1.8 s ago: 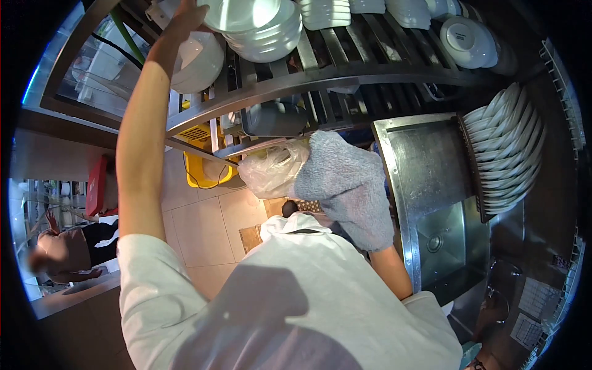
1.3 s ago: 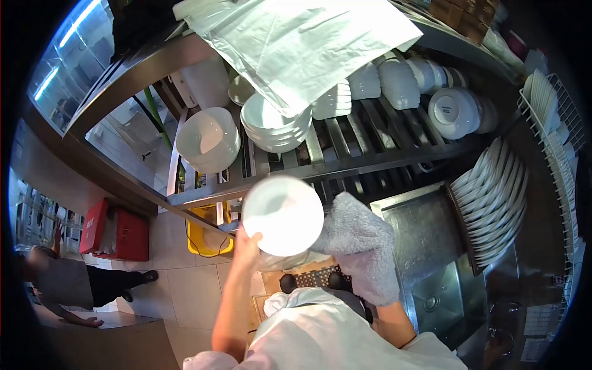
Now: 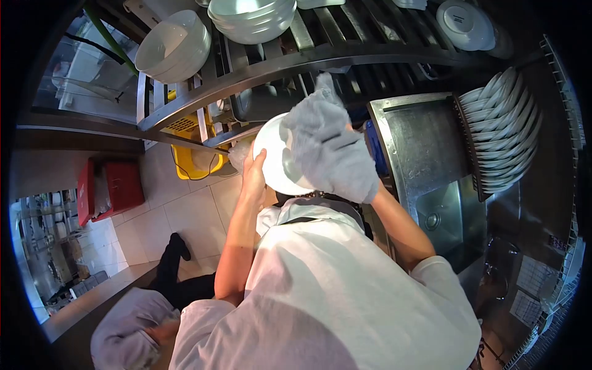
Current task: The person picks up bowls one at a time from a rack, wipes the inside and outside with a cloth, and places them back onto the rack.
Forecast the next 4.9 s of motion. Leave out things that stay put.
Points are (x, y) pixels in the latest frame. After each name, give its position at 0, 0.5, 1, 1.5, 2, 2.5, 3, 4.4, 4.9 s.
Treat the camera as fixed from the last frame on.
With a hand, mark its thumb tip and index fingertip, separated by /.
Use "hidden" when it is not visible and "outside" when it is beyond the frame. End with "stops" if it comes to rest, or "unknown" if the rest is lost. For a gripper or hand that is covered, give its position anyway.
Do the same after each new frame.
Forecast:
grey terry cloth: (328, 148) (342, 191) (321, 184) (330, 194) (332, 188) (334, 181) (335, 174) (356, 151) (336, 154)
white ceramic bowl: (285, 155) (303, 163) (157, 44) (163, 41) stops
white ceramic bowl: (250, 8) (250, 8) (250, 8) (250, 8) (250, 8) (250, 8) (252, 0) (309, 146) (296, 139)
left hand: (268, 147)/(269, 134) (282, 142)/(275, 134) (129, 61)/(128, 47) (133, 49)/(137, 48) (136, 56)/(134, 55) (245, 14)/(244, 6) outside (300, 134)/(294, 111) (287, 127)/(284, 110)
right hand: (332, 146)/(325, 133) (301, 175)/(309, 144) (306, 196)/(313, 151) (315, 191)/(320, 157) unknown

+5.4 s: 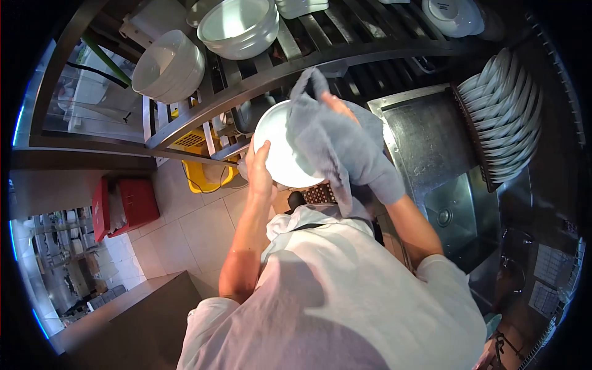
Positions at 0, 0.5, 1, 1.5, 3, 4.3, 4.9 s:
grey terry cloth: (340, 143) (325, 198) (318, 164) (303, 187) (286, 187) hidden hidden
white ceramic bowl: (289, 145) (301, 139) (157, 69) (162, 52) (158, 61) stops
left hand: (268, 140)/(271, 127) (274, 130)/(275, 123) (126, 73)/(126, 65) (133, 61)/(138, 60) unknown
right hand: (339, 123)/(320, 112) (301, 172)/(307, 144) (296, 170)/(300, 139) (282, 187)/(279, 158) (273, 202)/(263, 156) unknown

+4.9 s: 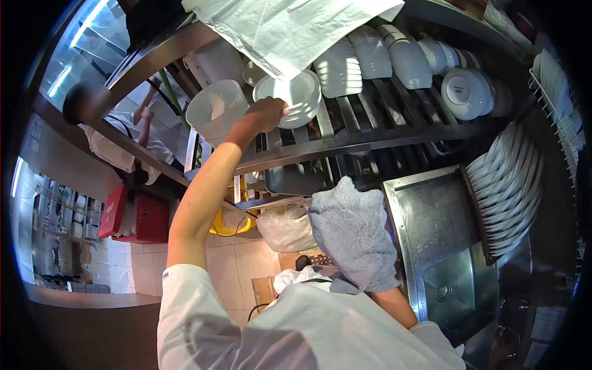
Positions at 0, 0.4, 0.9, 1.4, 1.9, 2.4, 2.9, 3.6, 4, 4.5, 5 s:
grey terry cloth: hidden hidden hidden hidden (332, 234) (329, 247) (342, 251) (352, 203) (319, 199) (330, 189) (333, 203)
white ceramic bowl: (288, 91) (292, 90) (300, 131) (314, 211) (315, 206) (300, 219) (310, 230) (307, 235) (295, 215) (296, 196) (311, 215)
left hand: (290, 109)/(286, 105) (286, 104)/(281, 90) (262, 110)/(268, 129) (313, 224)/(301, 198) (303, 210)/(299, 186) (282, 213)/(287, 200) (290, 222)/(297, 217) (290, 225)/(296, 209) (289, 214)/(294, 187) (283, 201)/(278, 178) (285, 190)/(292, 190)

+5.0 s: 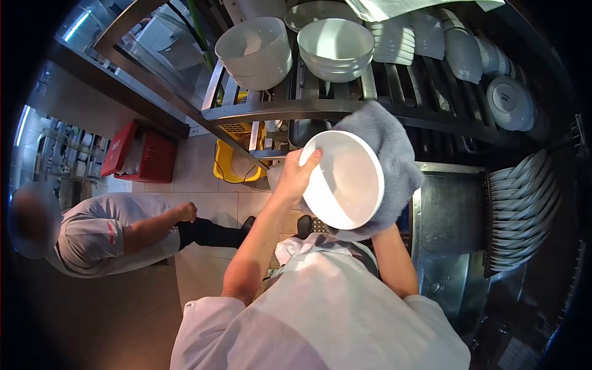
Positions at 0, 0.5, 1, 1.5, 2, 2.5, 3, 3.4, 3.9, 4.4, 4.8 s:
grey terry cloth: (368, 172) (371, 191) (374, 216) (385, 244) (383, 233) (396, 229) (379, 227) (378, 206) (423, 143) (423, 151) (383, 216)
white ceramic bowl: (341, 179) (266, 81) (242, 31) (244, 37) (253, 38) stops
wide white ceramic bowl: (336, 43) (336, 43) (336, 43) (336, 43) (336, 43) (340, 41) (342, 44) (335, 27) (378, 136) (379, 154) (386, 142)
left hand: (319, 146)/(325, 147) (228, 63)/(232, 53) (214, 29)/(217, 32) (220, 39)/(219, 42) (331, 49)/(331, 44) (339, 60)/(329, 57) (328, 60)/(334, 55) (329, 27)/(324, 20) (362, 118)/(336, 138) (326, 120)/(325, 145) (325, 129)/(356, 126)

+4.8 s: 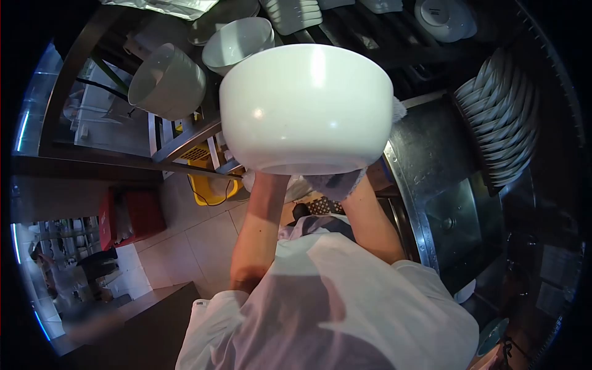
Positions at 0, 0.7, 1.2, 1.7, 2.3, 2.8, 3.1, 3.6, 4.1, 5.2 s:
grey terry cloth: (339, 183) (335, 141) (308, 162) (308, 127) (378, 163) hidden hidden hidden hidden hidden
wide white ceramic bowl: (306, 109) (310, 155) (301, 162) (296, 175) (315, 126) (331, 49) (325, 40) stops
wide white ceramic bowl: (238, 42) (238, 42) (238, 42) (238, 42) (238, 42) (238, 42) (238, 42) (238, 42) (239, 44) (297, 136)
left hand: (241, 127)/(272, 108) (290, 158)/(287, 128) (278, 163)/(277, 138) (268, 172)/(271, 158) (284, 127)/(279, 118) (295, 46)/(293, 42) (298, 46)/(301, 46) (265, 49)/(266, 38) (256, 55)/(244, 58) (269, 138)/(265, 161)
right hand: (304, 155)/(311, 119) (314, 163)/(318, 139) (297, 191)/(290, 174) (323, 144)/(316, 133) (366, 150)/(355, 136) unknown

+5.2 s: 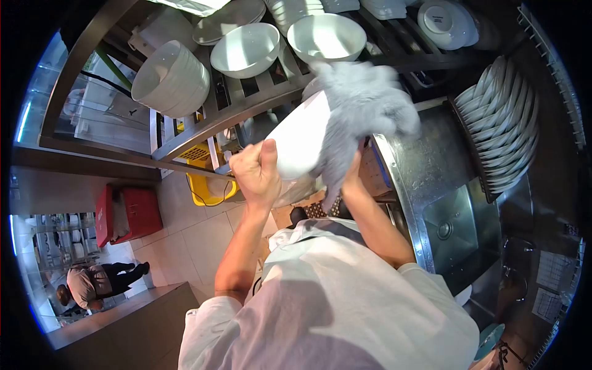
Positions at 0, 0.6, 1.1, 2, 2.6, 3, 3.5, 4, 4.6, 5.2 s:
grey terry cloth: hidden hidden hidden (318, 162) (324, 179) (347, 168) (364, 136) (330, 195) (352, 198) (359, 199)
wide white ceramic bowl: (301, 137) (310, 148) (307, 184) (320, 197) (306, 151) (314, 139) (311, 182) (262, 159) (321, 17) (325, 33)
left hand: (273, 138)/(267, 161) (240, 140)/(268, 139) (266, 157)/(298, 160) (296, 180)/(293, 161) (293, 174)/(280, 134) (288, 161)/(270, 129) (278, 152)/(279, 151) (246, 140)/(247, 139) (290, 26)/(299, 37) (299, 30)/(295, 40)

